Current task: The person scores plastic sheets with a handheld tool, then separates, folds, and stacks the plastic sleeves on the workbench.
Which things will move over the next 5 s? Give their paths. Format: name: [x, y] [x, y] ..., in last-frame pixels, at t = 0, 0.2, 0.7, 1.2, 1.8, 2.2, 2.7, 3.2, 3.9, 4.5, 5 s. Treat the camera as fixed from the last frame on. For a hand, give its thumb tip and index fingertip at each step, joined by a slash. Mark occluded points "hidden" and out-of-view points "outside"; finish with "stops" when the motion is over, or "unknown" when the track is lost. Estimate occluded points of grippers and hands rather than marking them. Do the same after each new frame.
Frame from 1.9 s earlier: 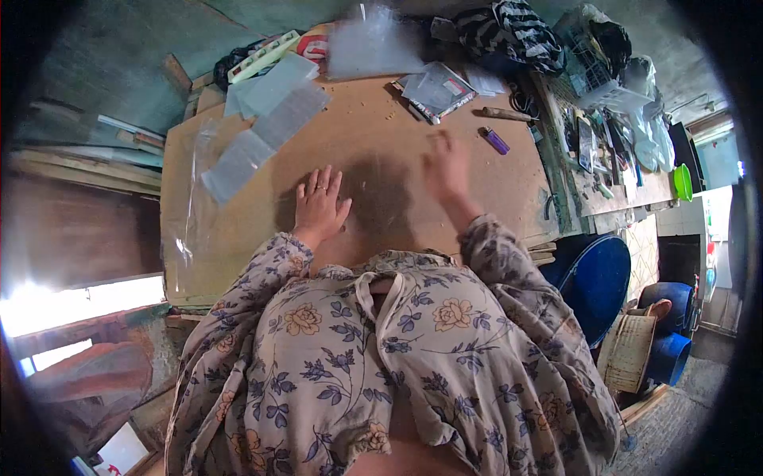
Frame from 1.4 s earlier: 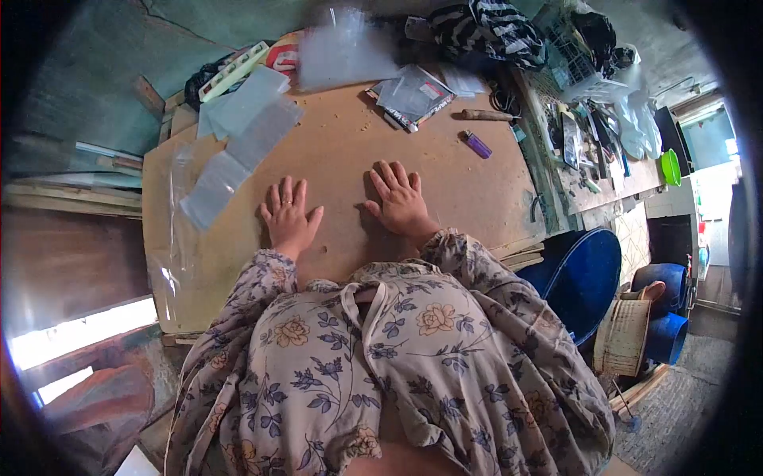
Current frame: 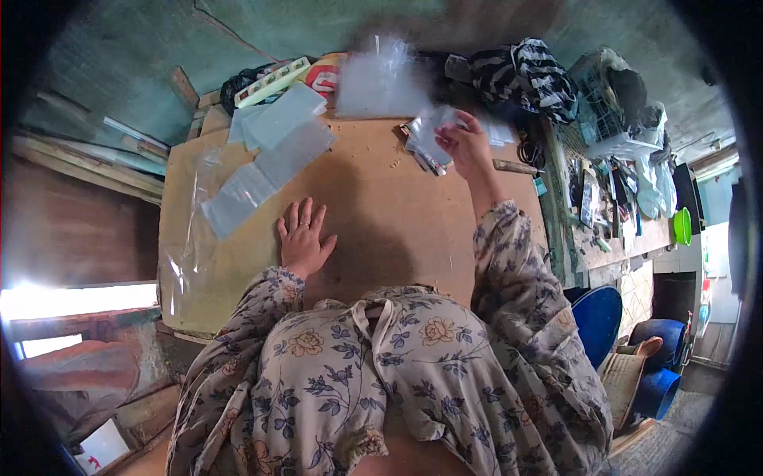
thin dark scoring tool: [541, 264] [541, 264] [541, 264] [541, 264] [541, 264] [541, 264] [541, 264] [541, 264] [540, 264] [540, 252] [428, 228]
small clear plastic sleeve: [432, 134] [438, 145] [425, 200] [456, 219] [405, 213] [417, 238] stops
left hand: [331, 237]/[321, 206] [330, 235]/[322, 204] [415, 204]/[411, 202] [369, 198]/[368, 202] [343, 197]/[341, 183] [393, 223]/[402, 208] [404, 227]/[413, 207] stops
right hand: [452, 124]/[457, 114] [451, 148]/[453, 141] [436, 191]/[441, 187] [472, 212]/[472, 210] [420, 211]/[417, 202] [422, 259]/[429, 236] [433, 250]/[440, 228] [434, 251]/[443, 229] [529, 259]/[543, 257] [537, 256]/[539, 255] [434, 234]/[435, 231]

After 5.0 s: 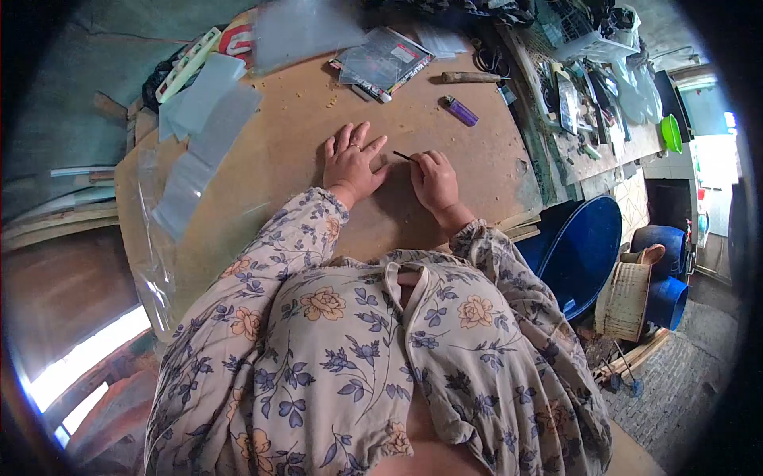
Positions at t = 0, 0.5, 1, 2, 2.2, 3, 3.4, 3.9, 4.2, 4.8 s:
thin dark scoring tool: [405, 157] [403, 157] [402, 157] [441, 139] [439, 139] [410, 156] [432, 149] [447, 147] stops

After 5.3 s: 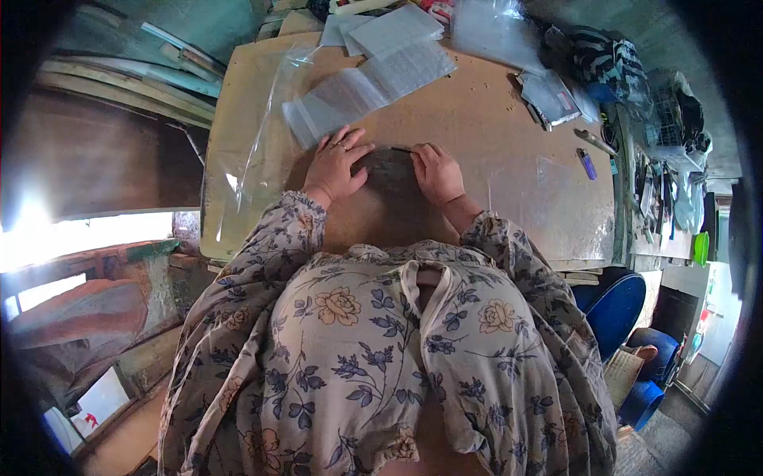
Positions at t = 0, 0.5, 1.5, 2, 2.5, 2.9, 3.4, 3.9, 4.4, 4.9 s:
thin dark scoring tool: [403, 150] [395, 155] [400, 152] [528, 166] [601, 234] [599, 230] [598, 237] stops
clear plastic sheet: [429, 188] [429, 188] [429, 188] [429, 188] [429, 188] [467, 189] [443, 159] [271, 74] [247, 126] [242, 114]
long folded stack of translucent plastic: [368, 86] [368, 86] [368, 86] [368, 86] [368, 86] [368, 86] [368, 86] [368, 86] [368, 86] [343, 88]
left hand: [362, 169]/[370, 147] [361, 171]/[368, 148] [363, 171]/[369, 149] [361, 168]/[370, 142] [383, 200]/[400, 176] [400, 176]/[402, 170] [440, 161]/[438, 154] [204, 86]/[200, 81] [214, 165]/[210, 159] [267, 176]/[264, 154]
right hand: [414, 155]/[415, 152] [407, 161]/[407, 156] [409, 158]/[408, 153] [525, 174]/[528, 171] [595, 235]/[596, 238] [591, 224]/[602, 229] [505, 138]/[510, 107] outside [291, 64]/[291, 55] [307, 123]/[316, 118]

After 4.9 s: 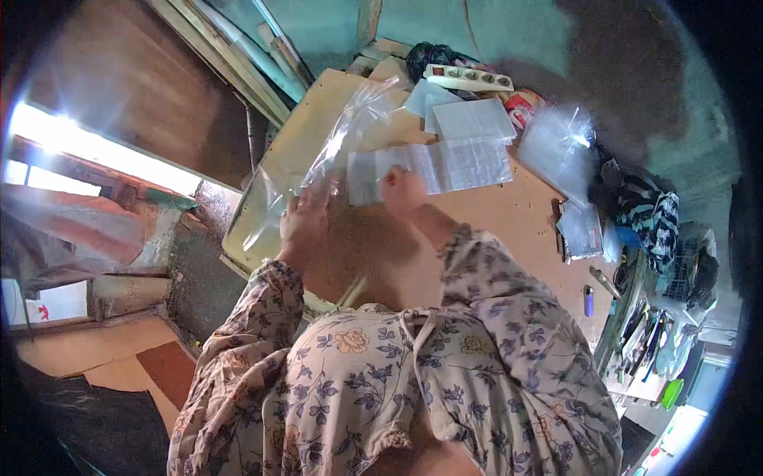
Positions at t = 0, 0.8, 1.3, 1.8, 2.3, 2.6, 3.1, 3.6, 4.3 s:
long folded stack of translucent plastic: [429, 169] [502, 244] [497, 179] [509, 169] stops
clear plastic sheet: hidden [530, 225] [643, 320] [560, 268] [533, 277] [529, 293] [535, 292] [566, 263] [507, 276]
left hand: [322, 213]/[328, 191] [479, 246]/[482, 195] [472, 181]/[458, 175] [563, 303]/[557, 289] [524, 248]/[529, 252] [549, 298]/[551, 291] [545, 291]/[545, 282] [561, 313]/[554, 280] [494, 256]/[491, 245]
right hand: [379, 182]/[389, 180] [564, 253]/[565, 256] [664, 386]/[666, 391] [531, 303]/[542, 302] [555, 318]/[556, 311] [543, 298]/[548, 285] [541, 311]/[549, 304] [568, 272]/[560, 274] [581, 280]/[572, 283]

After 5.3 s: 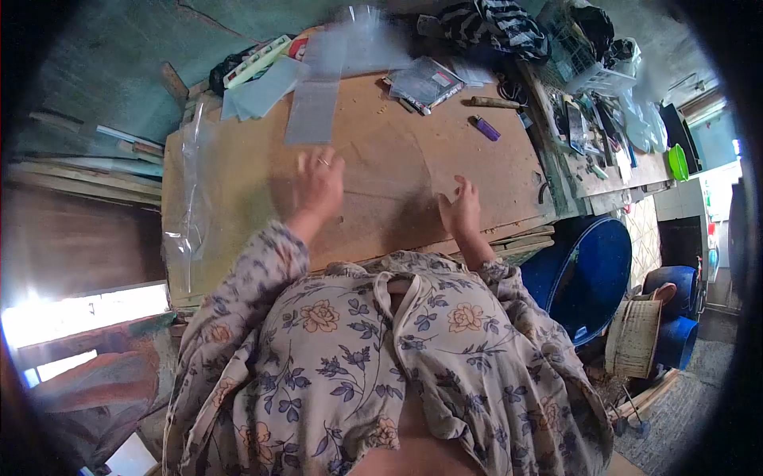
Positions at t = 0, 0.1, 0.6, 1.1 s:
left hand: [341, 175]/[336, 160] [361, 206]/[354, 180] [332, 217]/[328, 185] [322, 215]/[322, 183]
right hand: [444, 198]/[455, 182] [446, 185]/[459, 164] [400, 201]/[412, 170] [416, 197]/[425, 168]

